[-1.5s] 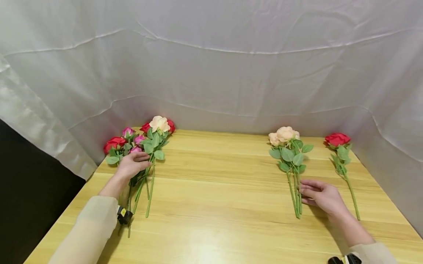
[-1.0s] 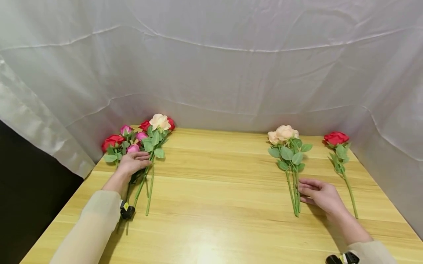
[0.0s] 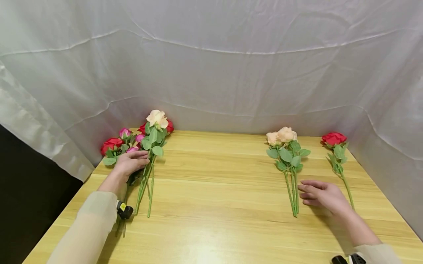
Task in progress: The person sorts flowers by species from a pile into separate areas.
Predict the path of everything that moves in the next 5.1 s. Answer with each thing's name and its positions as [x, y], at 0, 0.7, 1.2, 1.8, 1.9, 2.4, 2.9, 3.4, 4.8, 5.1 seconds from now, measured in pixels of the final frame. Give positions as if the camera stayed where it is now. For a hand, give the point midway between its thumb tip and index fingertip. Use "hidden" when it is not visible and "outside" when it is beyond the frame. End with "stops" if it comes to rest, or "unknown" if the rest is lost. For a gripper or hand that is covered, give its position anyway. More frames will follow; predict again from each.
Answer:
peach rose: [152, 145] [160, 141] [184, 145] [215, 147] [217, 147] [223, 150] [230, 150] [254, 146] [281, 162] [281, 162]
left hand: [150, 155] [163, 150] [189, 155] [219, 159] [221, 159] [226, 162] [230, 160] [212, 156] [151, 158] [152, 160]
right hand: [302, 184] [287, 166] [254, 167] [230, 179] [229, 180] [230, 185] [237, 183] [258, 177] [288, 187] [288, 187]

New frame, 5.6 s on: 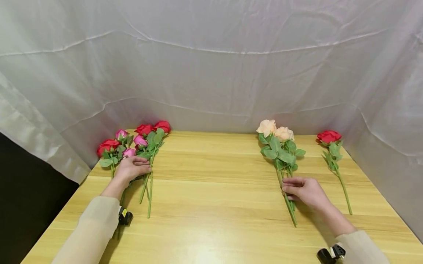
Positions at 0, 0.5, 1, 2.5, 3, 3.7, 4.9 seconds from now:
red rose: [154, 152] [154, 151] [153, 151] [184, 144] [210, 144] [229, 152] [231, 152]
red rose: [149, 150] [149, 150] [149, 150] [154, 152] [169, 157] [181, 161] [181, 161]
pink rosebud with bare stem: [141, 145] [141, 145] [141, 145] [150, 152] [168, 159] [180, 157] [180, 157]
left hand: [151, 164] [151, 164] [151, 163] [182, 158] [208, 163] [226, 171] [216, 166]
right hand: [283, 185] [284, 185] [285, 183] [263, 165] [244, 163] [230, 158] [231, 158]

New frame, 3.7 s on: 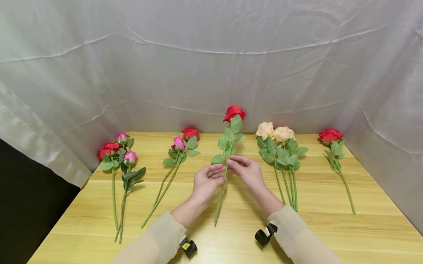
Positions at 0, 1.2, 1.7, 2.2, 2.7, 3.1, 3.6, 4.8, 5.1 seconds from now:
red rose: [228, 153] [232, 153] [236, 154] [238, 156] [244, 156] [255, 156] [274, 158] [323, 167] [323, 167]
left hand: [226, 173] [216, 167] [187, 159] [174, 173] [175, 176] stops
right hand: [230, 159] [231, 159] [235, 161] [240, 163] [248, 162] [261, 162] [282, 162] [325, 167] [328, 167]

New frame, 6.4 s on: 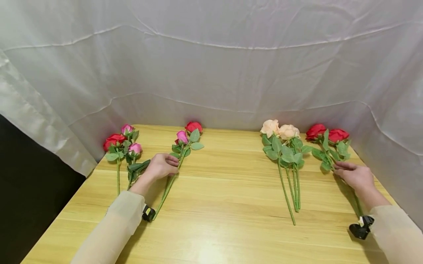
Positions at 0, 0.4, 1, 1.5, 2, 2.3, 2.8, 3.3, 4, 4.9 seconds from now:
red rose: [182, 158] [181, 158] [183, 152] [189, 148] [193, 145] [194, 144] [196, 145] [200, 147] [198, 145] [214, 143]
pink rosebud with bare stem: [180, 156] [181, 156] [184, 158] [187, 153] [190, 148] [190, 147] [191, 148] [196, 144] [195, 145] [192, 147]
left hand: [180, 166] [180, 165] [182, 160] [189, 156] [196, 153] [198, 152] [200, 153] [200, 152] [200, 153] [194, 150]
right hand: [336, 165] [333, 158] [310, 146] [267, 147] [225, 163] [213, 171] [208, 179] [210, 176] [209, 177] [225, 176]

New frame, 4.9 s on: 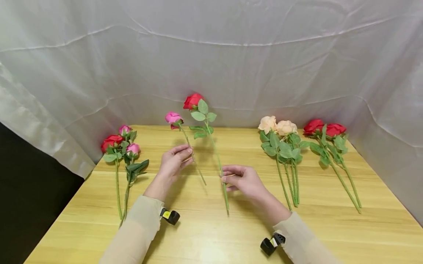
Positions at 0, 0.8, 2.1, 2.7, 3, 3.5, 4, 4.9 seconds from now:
red rose: [211, 141] [265, 137] [341, 143] [341, 155] [341, 156] [335, 153] stops
pink rosebud with bare stem: [190, 145] [196, 151] [219, 152] [219, 152] [219, 152] [219, 151] [218, 145] [217, 143]
left hand: [192, 148] [197, 154] [221, 156] [222, 156] [222, 155] [222, 154] [221, 150] [219, 148]
right hand: [223, 174] [274, 175] [347, 181] [353, 187] [353, 184] [310, 148] [252, 150] [220, 166]

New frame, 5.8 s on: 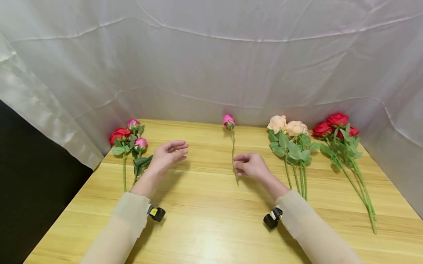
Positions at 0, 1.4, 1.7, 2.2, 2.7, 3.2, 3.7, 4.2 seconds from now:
pink rosebud with bare stem: [233, 145] [224, 149] stops
pink rosebud with dark leaves: [137, 170] [137, 170] [137, 170] [136, 173] [137, 173] [138, 169] [150, 149] [169, 143]
left hand: [187, 146] [151, 147] [140, 160] [137, 175] [138, 176] [138, 169] [152, 153] [170, 146]
right hand: [235, 162] [235, 153] [229, 156] [208, 165] [201, 169] [202, 164] [190, 164] [177, 170]

